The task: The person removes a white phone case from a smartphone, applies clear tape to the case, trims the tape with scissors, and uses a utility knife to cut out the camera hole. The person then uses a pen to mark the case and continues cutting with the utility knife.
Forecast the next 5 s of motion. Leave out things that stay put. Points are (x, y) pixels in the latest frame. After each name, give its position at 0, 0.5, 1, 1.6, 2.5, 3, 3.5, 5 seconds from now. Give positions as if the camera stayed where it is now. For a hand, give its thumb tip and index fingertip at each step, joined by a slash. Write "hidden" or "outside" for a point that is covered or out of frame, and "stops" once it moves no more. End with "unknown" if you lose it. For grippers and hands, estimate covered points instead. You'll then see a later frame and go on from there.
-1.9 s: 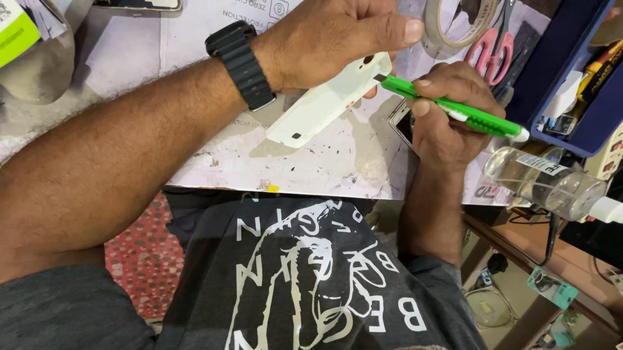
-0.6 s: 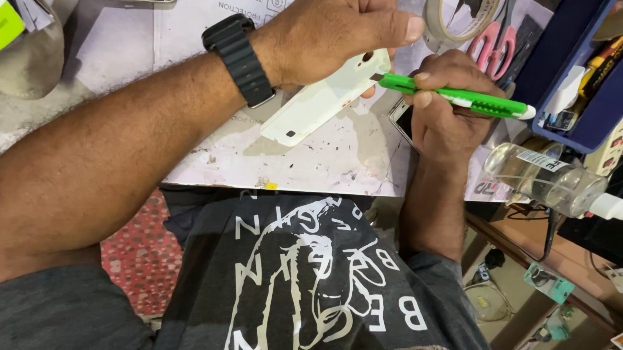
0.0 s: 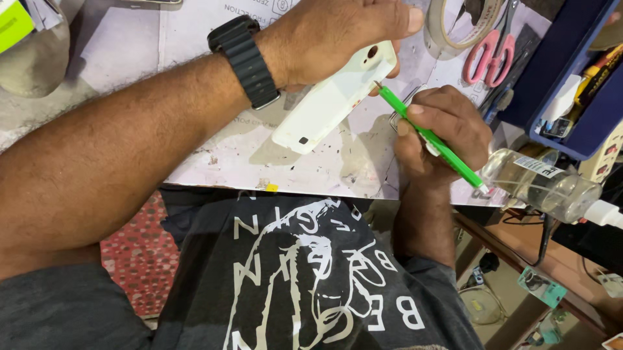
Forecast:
green utility knife: (431, 138) (405, 148) (401, 147) (406, 137) (413, 141) (405, 139) (426, 140) (410, 136)
left hand: (415, 19)/(392, 53) (409, 23)/(393, 57) (401, 23)/(383, 56) (374, 43)/(380, 45) (368, 45)/(371, 44) stops
right hand: (399, 116)/(416, 107) (384, 117)/(393, 121) (384, 111)/(389, 119) (387, 103)/(395, 109) (385, 125)/(404, 115) (385, 109)/(394, 110) (396, 117)/(416, 114) (394, 105)/(404, 110)

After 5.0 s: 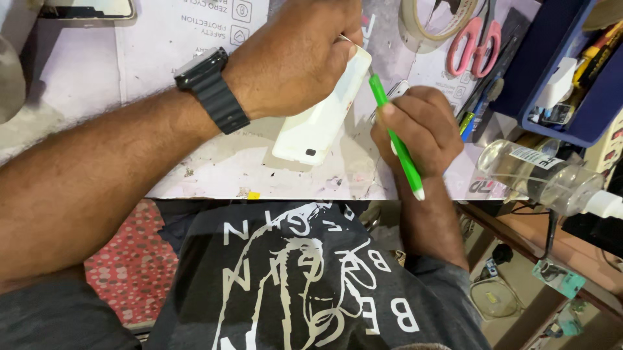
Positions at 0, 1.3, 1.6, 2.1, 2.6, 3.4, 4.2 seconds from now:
white phone case: (323, 107) (331, 93) (328, 91) (325, 97) (332, 82) (350, 84) (360, 72)
green utility knife: (396, 134) (460, 122) (389, 98) (365, 87) (429, 83) (446, 78) outside
left hand: (349, 42)/(351, 41) (338, 43)/(349, 24) (337, 40)/(344, 25) (335, 38)/(345, 17) (334, 31)/(346, 22) (366, 33)/(375, 24) (376, 13)/(389, 4)
right hand: (379, 103)/(388, 108) (434, 97)/(443, 88) (361, 61)/(375, 57) (357, 51)/(366, 58) (388, 56)/(434, 51) (399, 41)/(447, 42) (431, 43)/(432, 28)

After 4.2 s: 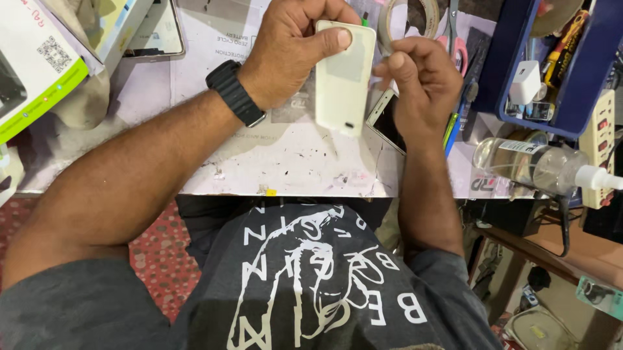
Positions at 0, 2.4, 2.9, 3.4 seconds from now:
white phone case: (344, 78) hidden (343, 63) (349, 90)
right hand: (396, 55)/(395, 45) (398, 177)/(399, 179) (367, 140)/(405, 107) (367, 121)/(383, 78)

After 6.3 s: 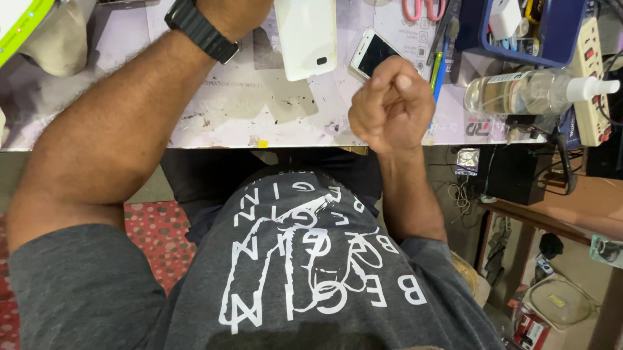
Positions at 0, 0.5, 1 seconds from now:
right hand: (405, 78)/(383, 89) (368, 96)/(372, 88) (396, 62)/(393, 54)

